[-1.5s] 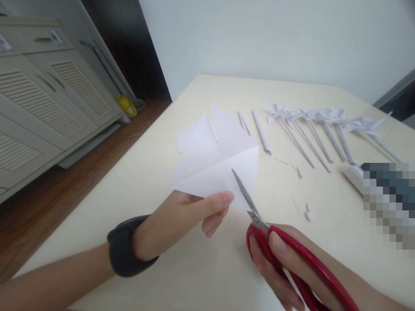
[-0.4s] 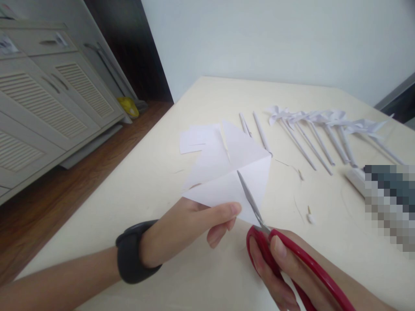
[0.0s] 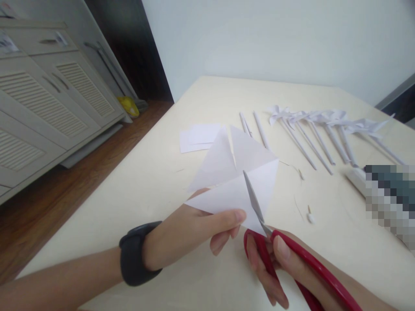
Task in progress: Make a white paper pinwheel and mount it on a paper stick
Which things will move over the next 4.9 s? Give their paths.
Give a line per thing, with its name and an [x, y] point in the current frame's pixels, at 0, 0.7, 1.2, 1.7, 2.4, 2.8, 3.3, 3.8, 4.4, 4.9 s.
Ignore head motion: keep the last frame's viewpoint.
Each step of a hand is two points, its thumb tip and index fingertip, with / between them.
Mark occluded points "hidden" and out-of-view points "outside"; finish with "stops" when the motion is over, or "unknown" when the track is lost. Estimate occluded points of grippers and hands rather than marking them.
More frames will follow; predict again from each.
white paper square with diagonal slits: [237, 177] [235, 177] [235, 178] [235, 176] [237, 176] [235, 176] [235, 180] [234, 177] [235, 182] [236, 189]
left hand: [246, 211]/[222, 248] [244, 214]/[222, 246] [239, 203]/[212, 241] [239, 203]/[217, 240] [237, 203]/[213, 238] [238, 205]/[213, 238] [238, 204]/[214, 239] [238, 205]/[212, 239] [242, 209]/[215, 247] [243, 213]/[214, 252]
right hand: [269, 232]/[257, 274] [265, 235]/[262, 284] [273, 242]/[260, 270] [268, 233]/[259, 275] [268, 234]/[257, 276] [271, 230]/[259, 273] [262, 230]/[246, 278] [273, 233]/[274, 289] [264, 232]/[265, 284] [264, 233]/[264, 289]

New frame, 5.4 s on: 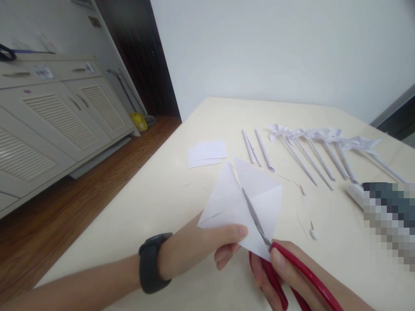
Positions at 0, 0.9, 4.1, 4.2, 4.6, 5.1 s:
red-handled scissors: hidden hidden hidden [276, 238] [294, 194] [302, 206]
white paper square with diagonal slits: [242, 204] [245, 207] [212, 170] [204, 168] [238, 209] [251, 207]
left hand: [249, 227]/[224, 264] [251, 231]/[224, 266] [218, 194]/[201, 219] [210, 188]/[195, 208] [229, 228]/[225, 239] unknown

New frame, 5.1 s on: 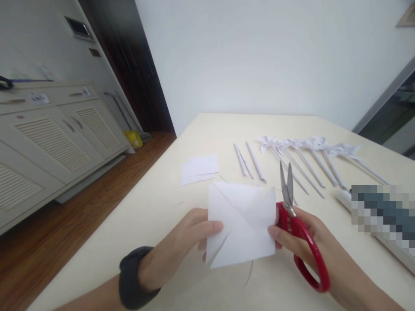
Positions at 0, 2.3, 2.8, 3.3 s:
red-handled scissors: [292, 218] [261, 258] stops
white paper square with diagonal slits: [243, 223] [222, 188] stops
right hand: [268, 229]/[278, 236] [271, 267]/[248, 299] [274, 273]/[252, 302] [274, 265]/[248, 303]

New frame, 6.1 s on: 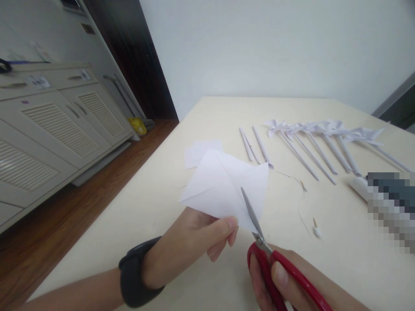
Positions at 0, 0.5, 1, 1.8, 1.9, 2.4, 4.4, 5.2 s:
white paper square with diagonal slits: [228, 186] [241, 181] [232, 184] [233, 190] [232, 190] [240, 194] [245, 207] [244, 209]
left hand: [235, 217]/[222, 253] [226, 209]/[211, 239] [223, 215]/[211, 244] [227, 218]/[215, 248] [226, 218]/[214, 248] [228, 228]/[209, 262] [245, 240]/[218, 271] [244, 248]/[233, 269]

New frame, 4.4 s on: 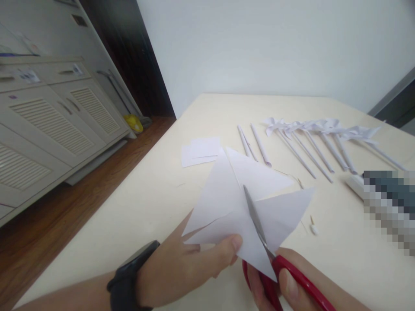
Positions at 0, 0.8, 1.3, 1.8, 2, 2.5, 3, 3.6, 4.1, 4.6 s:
red-handled scissors: hidden hidden [269, 241] [284, 212] [281, 212] [272, 206] stops
white paper square with diagonal slits: [243, 206] [242, 207] [246, 206] [225, 180] [237, 195] [253, 211] [251, 248] [268, 275] [270, 286] [265, 291]
left hand: [243, 239]/[215, 271] [242, 247]/[230, 268] [240, 210]/[246, 197] [221, 187]/[230, 181] [229, 195]/[236, 194] [243, 214]/[247, 226] [237, 197]/[262, 204] [257, 238]/[260, 246] [259, 239]/[260, 258] [258, 241]/[259, 263]

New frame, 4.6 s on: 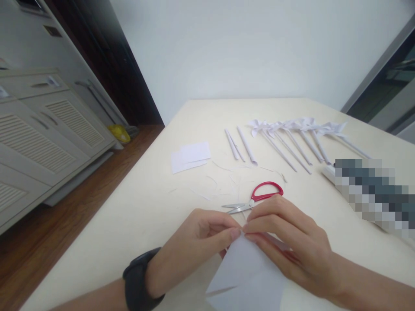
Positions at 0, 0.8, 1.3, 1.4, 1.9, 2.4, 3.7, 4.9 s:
white paper square with diagonal slits: [249, 273] [246, 269] [249, 272] [249, 272] [249, 269] [245, 270] [251, 268] [255, 283]
left hand: [242, 231]/[244, 251] [239, 230]/[241, 243] [240, 230]/[242, 247] [239, 230]/[242, 247] [235, 227]/[237, 234] [235, 226]/[238, 231] [246, 243]/[241, 247] [247, 250]/[246, 255]
right hand: [258, 234]/[247, 235] [253, 234]/[242, 229] [249, 230]/[248, 234] [249, 230]/[249, 235] [245, 228]/[248, 232] [249, 227]/[246, 229] [254, 242]/[251, 239] [255, 252]/[251, 232]

